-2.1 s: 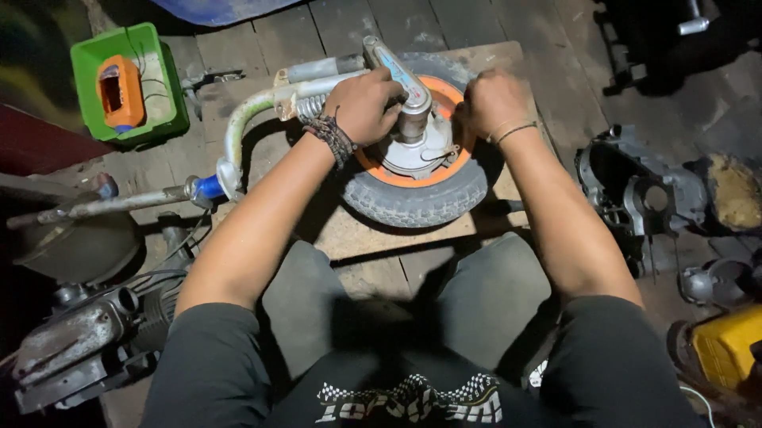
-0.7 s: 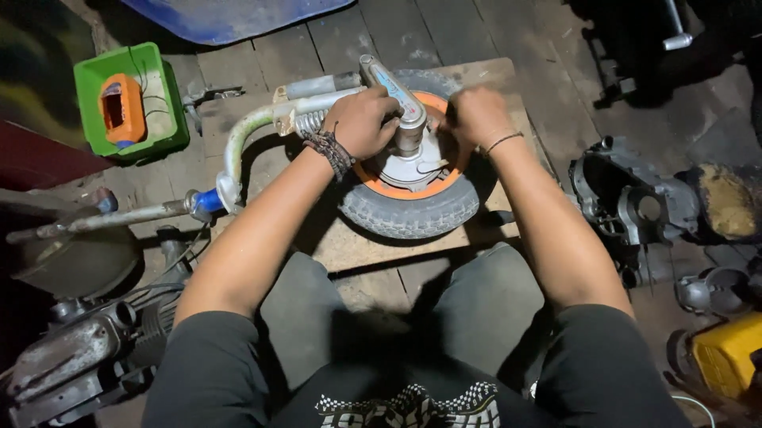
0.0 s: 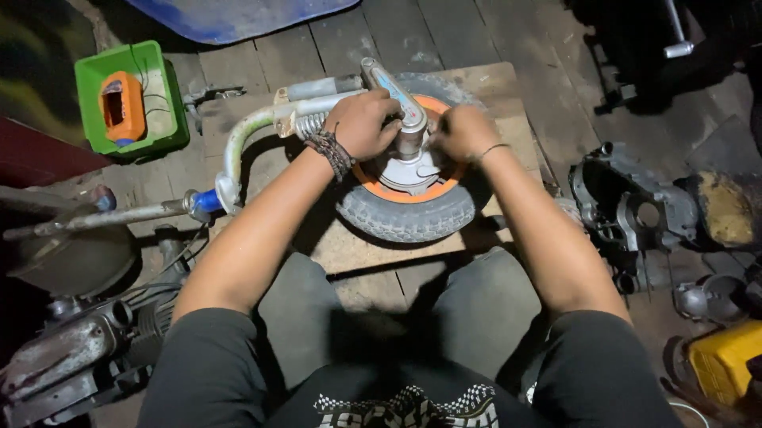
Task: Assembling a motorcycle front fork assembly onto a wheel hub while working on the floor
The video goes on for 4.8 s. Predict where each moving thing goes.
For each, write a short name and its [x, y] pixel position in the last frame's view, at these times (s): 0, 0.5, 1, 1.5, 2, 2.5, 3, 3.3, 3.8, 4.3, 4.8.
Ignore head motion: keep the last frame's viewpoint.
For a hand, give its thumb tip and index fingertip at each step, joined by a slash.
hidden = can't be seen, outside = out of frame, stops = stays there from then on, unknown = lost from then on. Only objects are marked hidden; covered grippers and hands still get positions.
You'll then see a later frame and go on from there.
small thin metal hand tool: [431, 138] [454, 107] [465, 107] [444, 134] [451, 118] [443, 129] [446, 124] [450, 122] [458, 116] [463, 94] [452, 93]
left hand: [397, 121]/[396, 111] [396, 124]/[391, 114] [396, 123]/[391, 113] [393, 122]/[392, 111] [393, 124]/[392, 115] [393, 122]/[391, 110] [396, 128]/[394, 114] [398, 135]/[400, 110] [396, 136]/[401, 102] [393, 137]/[399, 110] [388, 132]/[395, 106]
right hand: [441, 137]/[446, 133] [462, 99]/[471, 96] [468, 103]/[480, 101] [465, 154]/[462, 130] [456, 122]/[465, 113] [463, 142]/[466, 128] [449, 123]/[459, 118] [455, 124]/[464, 117] [462, 117]/[473, 114] [461, 102]/[471, 99] [456, 99]/[464, 88]

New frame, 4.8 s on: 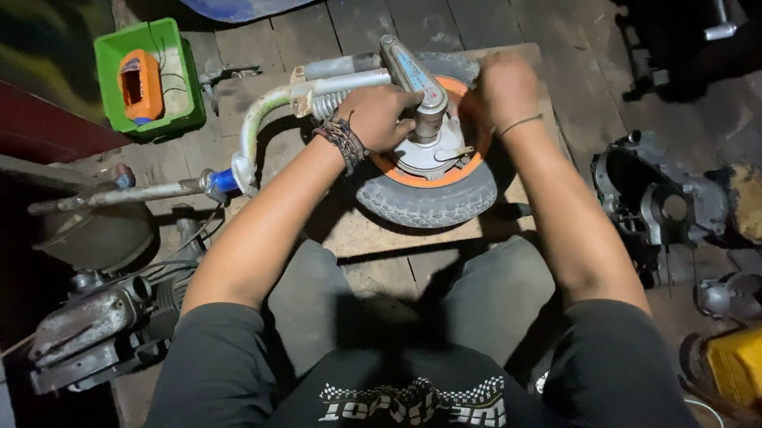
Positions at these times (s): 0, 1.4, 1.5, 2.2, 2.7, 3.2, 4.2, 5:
small thin metal hand tool: [475, 81] [474, 100] [476, 99] [465, 116] [475, 98] [465, 99] [464, 105] [461, 114]
right hand: [479, 88]/[488, 75] [482, 106]/[483, 97] [490, 109]/[488, 89] [472, 113]/[485, 115] [480, 95]/[491, 96] [464, 98]/[478, 102] [465, 105]/[473, 106] [467, 115]/[477, 117]

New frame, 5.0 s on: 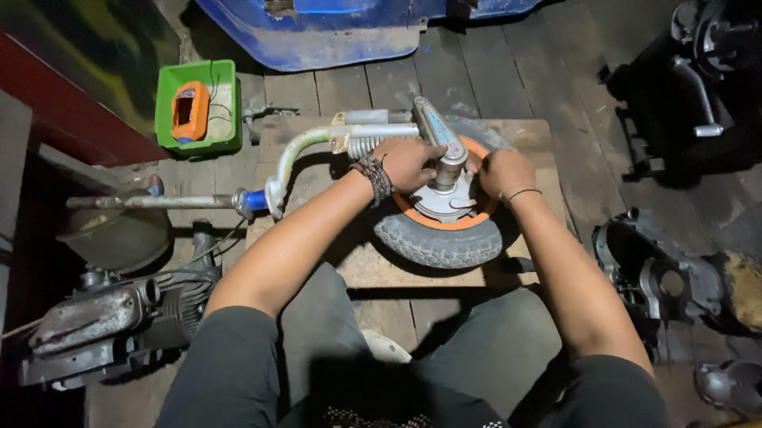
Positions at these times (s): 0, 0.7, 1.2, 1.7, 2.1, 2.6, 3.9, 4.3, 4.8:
small thin metal hand tool: [476, 168] [478, 162] [480, 158] [473, 166] [495, 145] [493, 144] [510, 122] [522, 134] [521, 142]
left hand: [433, 172]/[441, 150] [434, 172]/[439, 151] [434, 177]/[438, 157] [434, 174]/[439, 154] [434, 175]/[440, 154] [427, 170]/[440, 148] [429, 166]/[441, 147] [368, 112]/[373, 82] [377, 130]/[380, 105]
right hand: [482, 170]/[491, 172] [479, 164]/[486, 167] [480, 157]/[490, 166] [479, 164]/[488, 175] [503, 141]/[503, 156] [495, 143]/[502, 142] [513, 119]/[524, 124] [525, 135]/[534, 135] [522, 145]/[532, 144]

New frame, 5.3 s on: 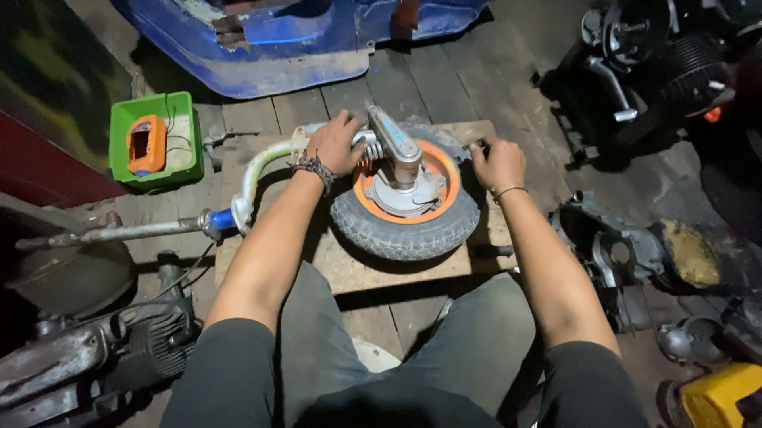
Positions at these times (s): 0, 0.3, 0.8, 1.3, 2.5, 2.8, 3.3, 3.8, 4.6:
small thin metal hand tool: [474, 144] [469, 144] [467, 137] [454, 141] [447, 123] [423, 135] [422, 136] [435, 122] [421, 134]
left hand: [364, 143]/[360, 126] [367, 143]/[364, 126] [367, 145]/[366, 126] [381, 147]/[380, 110] [395, 155]/[392, 133] [394, 156]/[395, 122] [395, 159]/[393, 130] [395, 164]/[393, 138] [394, 159]/[396, 129]
right hand: [476, 150]/[481, 144] [469, 150]/[475, 144] [467, 144]/[473, 138] [456, 143]/[459, 140] [453, 122]/[454, 124] [421, 141]/[427, 134] [424, 149]/[427, 138] [432, 124]/[434, 123] [420, 140]/[427, 140]

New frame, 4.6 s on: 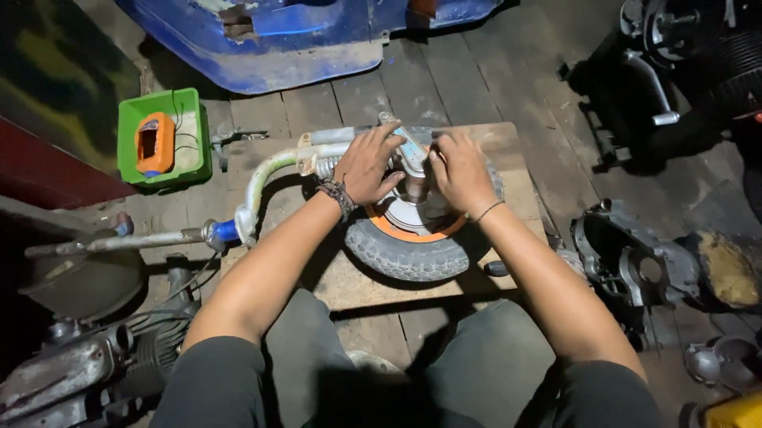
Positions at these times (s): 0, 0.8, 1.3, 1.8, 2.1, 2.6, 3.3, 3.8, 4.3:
small thin metal hand tool: [431, 147] [442, 137] [430, 149] [430, 154] [441, 142] [430, 147] [432, 145] [431, 149] [451, 134]
right hand: [430, 154]/[437, 154] [439, 142]/[443, 140] [427, 155]/[435, 152] [431, 160]/[440, 158] [441, 140]/[444, 142] [429, 154]/[435, 150] [433, 150]/[438, 145] [429, 154]/[438, 153] [449, 142]/[452, 138]

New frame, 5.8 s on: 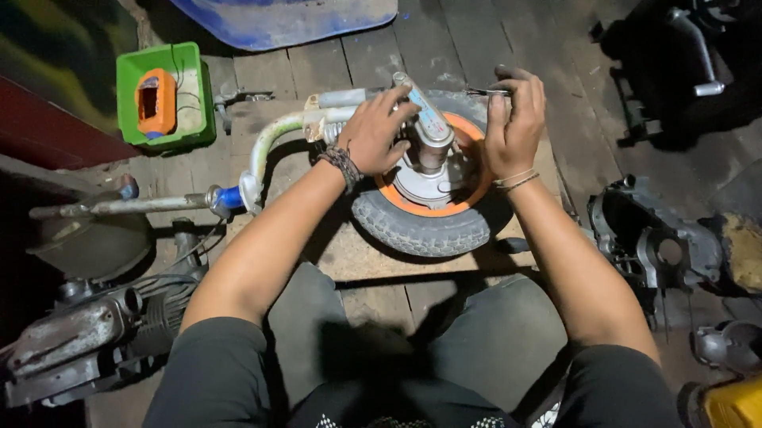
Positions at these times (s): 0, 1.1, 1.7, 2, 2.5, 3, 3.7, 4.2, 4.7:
small thin metal hand tool: [488, 92] hidden hidden [479, 113] hidden hidden [499, 120] [486, 135] [482, 147]
left hand: [402, 143]/[415, 105] [375, 122]/[378, 88] [373, 123]/[376, 91] [374, 122]/[377, 90] [375, 120]/[379, 90] [372, 119]/[374, 87] [410, 129]/[418, 99] [432, 143]/[419, 120] [429, 146]/[422, 120]
right hand: [495, 98]/[495, 88] [474, 135]/[473, 128] [456, 125]/[453, 122] [486, 113]/[494, 106] [461, 125]/[461, 122] [470, 132]/[467, 129] [496, 129]/[498, 122] [491, 142]/[490, 135] [483, 152]/[485, 149]

